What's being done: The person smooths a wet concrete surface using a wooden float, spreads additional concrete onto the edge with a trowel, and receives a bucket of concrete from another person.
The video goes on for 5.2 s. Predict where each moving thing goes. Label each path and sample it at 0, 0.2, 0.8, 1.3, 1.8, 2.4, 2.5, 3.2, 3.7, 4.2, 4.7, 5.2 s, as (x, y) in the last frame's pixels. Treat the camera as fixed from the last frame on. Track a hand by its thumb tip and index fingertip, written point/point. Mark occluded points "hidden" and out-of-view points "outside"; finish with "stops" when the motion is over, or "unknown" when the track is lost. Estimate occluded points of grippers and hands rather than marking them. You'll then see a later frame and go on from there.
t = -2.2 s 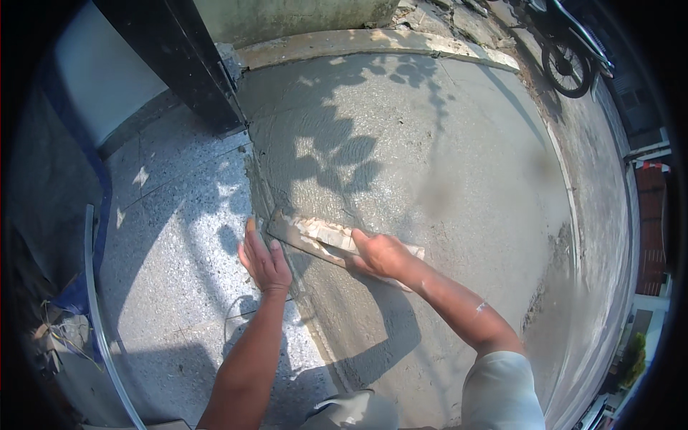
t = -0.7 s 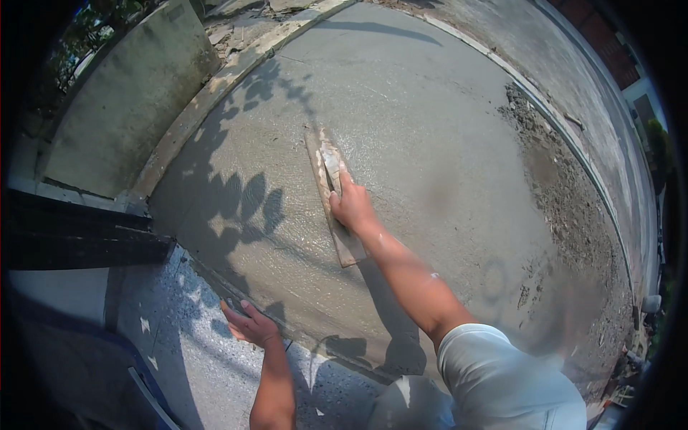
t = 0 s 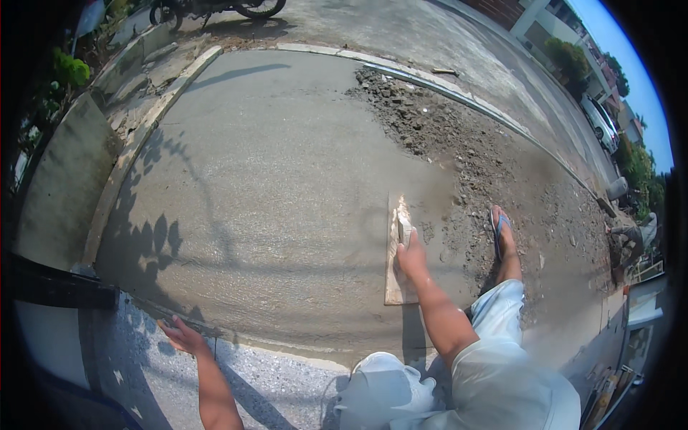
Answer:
wooden float: (402, 247) (444, 281) (371, 263) (465, 234) (426, 200) (433, 303) (434, 320) (418, 325) (446, 300) (403, 319) (314, 317) (286, 318)
left hand: (172, 315)/(158, 317) (175, 312)/(159, 313) (181, 318)/(164, 312) (205, 336)/(183, 330) (336, 386)/(316, 389) (338, 399)/(314, 392) (343, 402)/(321, 395) outside (293, 396)/(264, 399) (299, 395)/(275, 407) stops
right hand: (400, 244)/(414, 225) (447, 265)/(463, 256) (376, 263)/(386, 254) (473, 227)/(480, 226) (432, 191)/(439, 192) (435, 291)/(433, 282) (437, 309)/(435, 297) (417, 313)/(419, 305) (467, 300)/(460, 287) (415, 309)/(409, 309) (326, 305)/(314, 303) (298, 310)/(287, 302)

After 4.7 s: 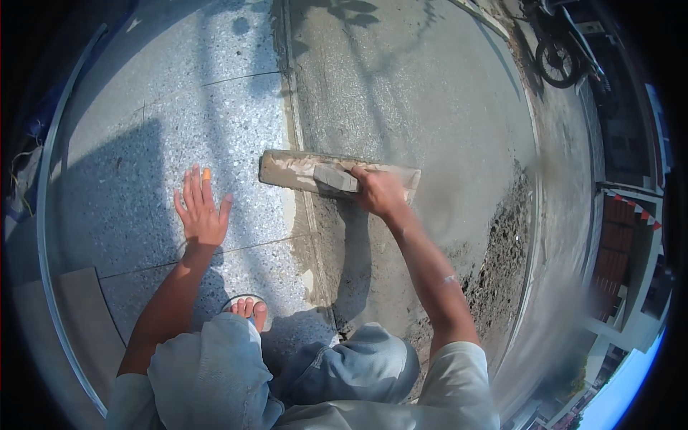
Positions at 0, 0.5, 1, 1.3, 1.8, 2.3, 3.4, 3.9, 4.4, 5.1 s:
wooden float: (339, 177) (327, 147) (354, 308) (369, 306) (345, 163) (317, 41) (362, 325) (410, 310) (446, 291) (444, 247)
left hand: (227, 192)/(204, 167) (222, 192)/(206, 170) (222, 189)/(206, 167) (224, 175)/(207, 151) (225, 161)/(212, 139) (226, 168)/(214, 145) (219, 154)/(210, 132) (225, 155)/(209, 126) (268, 216)/(241, 172) unknown
right hand: (358, 186)/(355, 173) (345, 156)/(346, 144) (368, 316)/(366, 302) (387, 315)/(378, 301) (362, 171)/(358, 156) (334, 48)/(332, 38) (377, 331)/(369, 320) (412, 313)/(423, 311) (452, 285)/(458, 292) (446, 245)/(451, 245)

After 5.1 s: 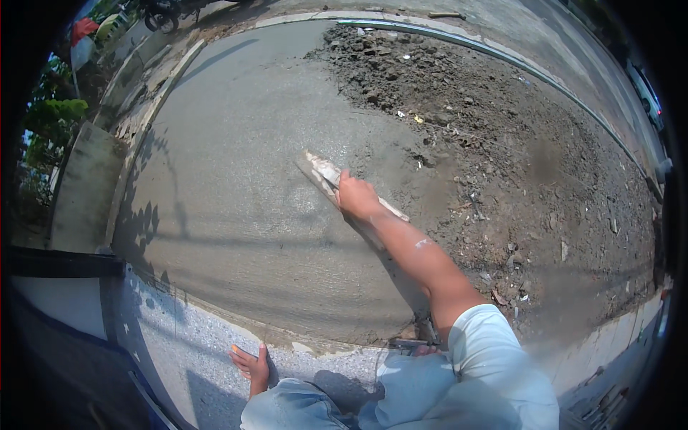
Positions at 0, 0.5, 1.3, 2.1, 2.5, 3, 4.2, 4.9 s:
wooden float: (346, 190) (411, 185) (294, 253) (465, 251) (592, 274) (581, 291) (554, 321) outside
right hand: (343, 190)/(348, 180) (414, 159)/(433, 157) (284, 254)/(289, 238) (477, 207)/(492, 214) (595, 228)/(603, 229) (567, 209)/(579, 210) (524, 281)/(527, 266) (580, 359)/(592, 334)

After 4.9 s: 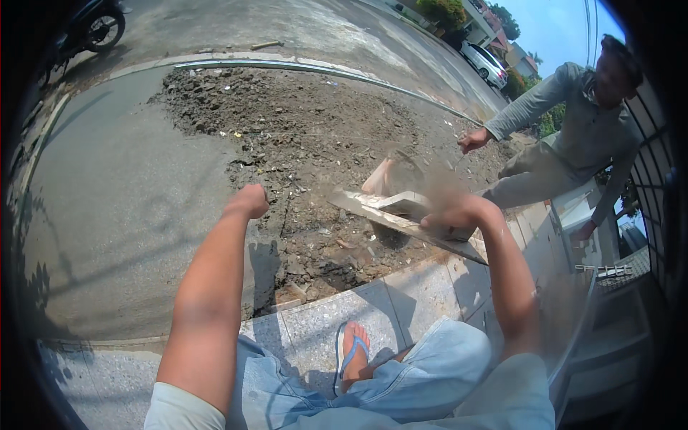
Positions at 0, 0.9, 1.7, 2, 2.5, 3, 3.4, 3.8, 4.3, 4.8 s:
wooden float: (409, 221) (430, 242) stops
orange plastic bucket: (393, 183) (393, 183) (393, 184) (410, 185) (379, 181) (364, 197) (324, 220) (327, 229) (355, 220) (432, 104)
left hand: (260, 203)/(264, 199) (221, 217)/(221, 214) (397, 181)/(383, 181) (410, 166)/(381, 168) (364, 174)/(337, 172) (334, 204)/(326, 204) (291, 213)/(260, 231) (292, 226)/(273, 227) (348, 224)/(318, 213) (450, 71)/(430, 56)
right hand: (426, 222)/(427, 204) (431, 242)/(437, 239) (407, 143)/(398, 158) (413, 153)/(400, 172) (389, 155)/(377, 159) (363, 173)/(357, 180) (332, 241)/(317, 226) (345, 192)/(328, 196) (379, 196)/(350, 200) (486, 81)/(465, 64)

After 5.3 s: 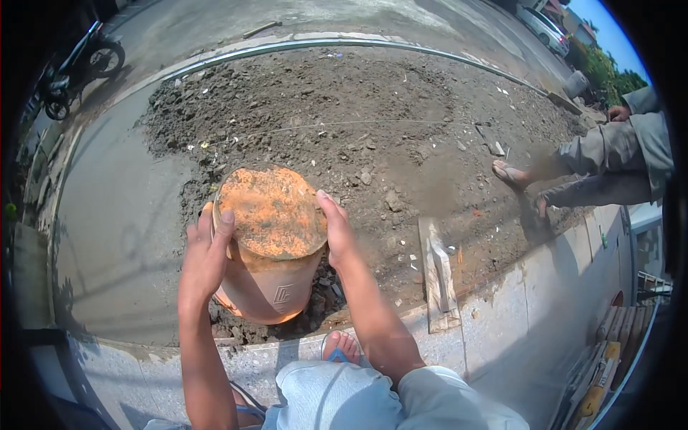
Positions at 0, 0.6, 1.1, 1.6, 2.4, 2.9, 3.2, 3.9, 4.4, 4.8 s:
orange plastic bucket: (269, 242) (332, 201) (384, 183) (502, 175) (629, 212) (629, 212) (629, 212) (629, 212) hidden hidden
pointed metal trowel: hidden hidden hidden hidden hidden (553, 311) (553, 311) (553, 311) (546, 284) (536, 254)
left hand: (226, 213)/(214, 207) (448, 185)/(429, 166) (248, 208)/(251, 189) (158, 141)/(174, 120) (232, 52)/(299, 31) (332, 133)/(342, 130) (381, 225)/(382, 221) (152, 274)/(157, 266) (134, 355)/(126, 342) (177, 425)/(169, 413)
right hand: (326, 192)/(315, 190) (391, 192)/(401, 174) (523, 109)/(504, 111) (582, 113)/(575, 110) (527, 414)/(537, 405) (503, 351)/(506, 348) (525, 332)/(529, 331) (533, 330)/(542, 329) (526, 293)/(528, 294) (530, 283)/(530, 283)

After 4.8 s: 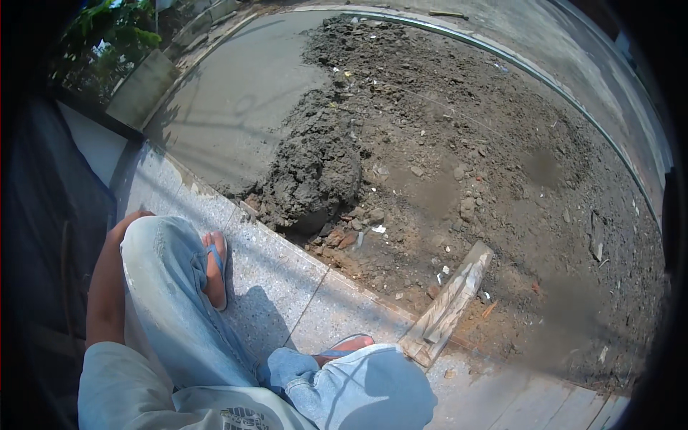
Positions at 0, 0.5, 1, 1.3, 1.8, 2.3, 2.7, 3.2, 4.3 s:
pointed metal trowel: (550, 373) (572, 282) (300, 164) (311, 159) (317, 144) (313, 198) (302, 214) (273, 177) (274, 215)
left hand: (158, 223)/(161, 213) (192, 219)/(192, 211) (200, 220)/(189, 216) (198, 220)/(188, 216) unknown
right hand: (521, 405)/(522, 405) (561, 317)/(557, 322) (323, 185)/(340, 176) (327, 166)/(341, 159) (317, 152)/(336, 165) (320, 208)/(341, 213) (318, 246)/(324, 245) (281, 190)/(294, 207) (298, 236)/(306, 230)

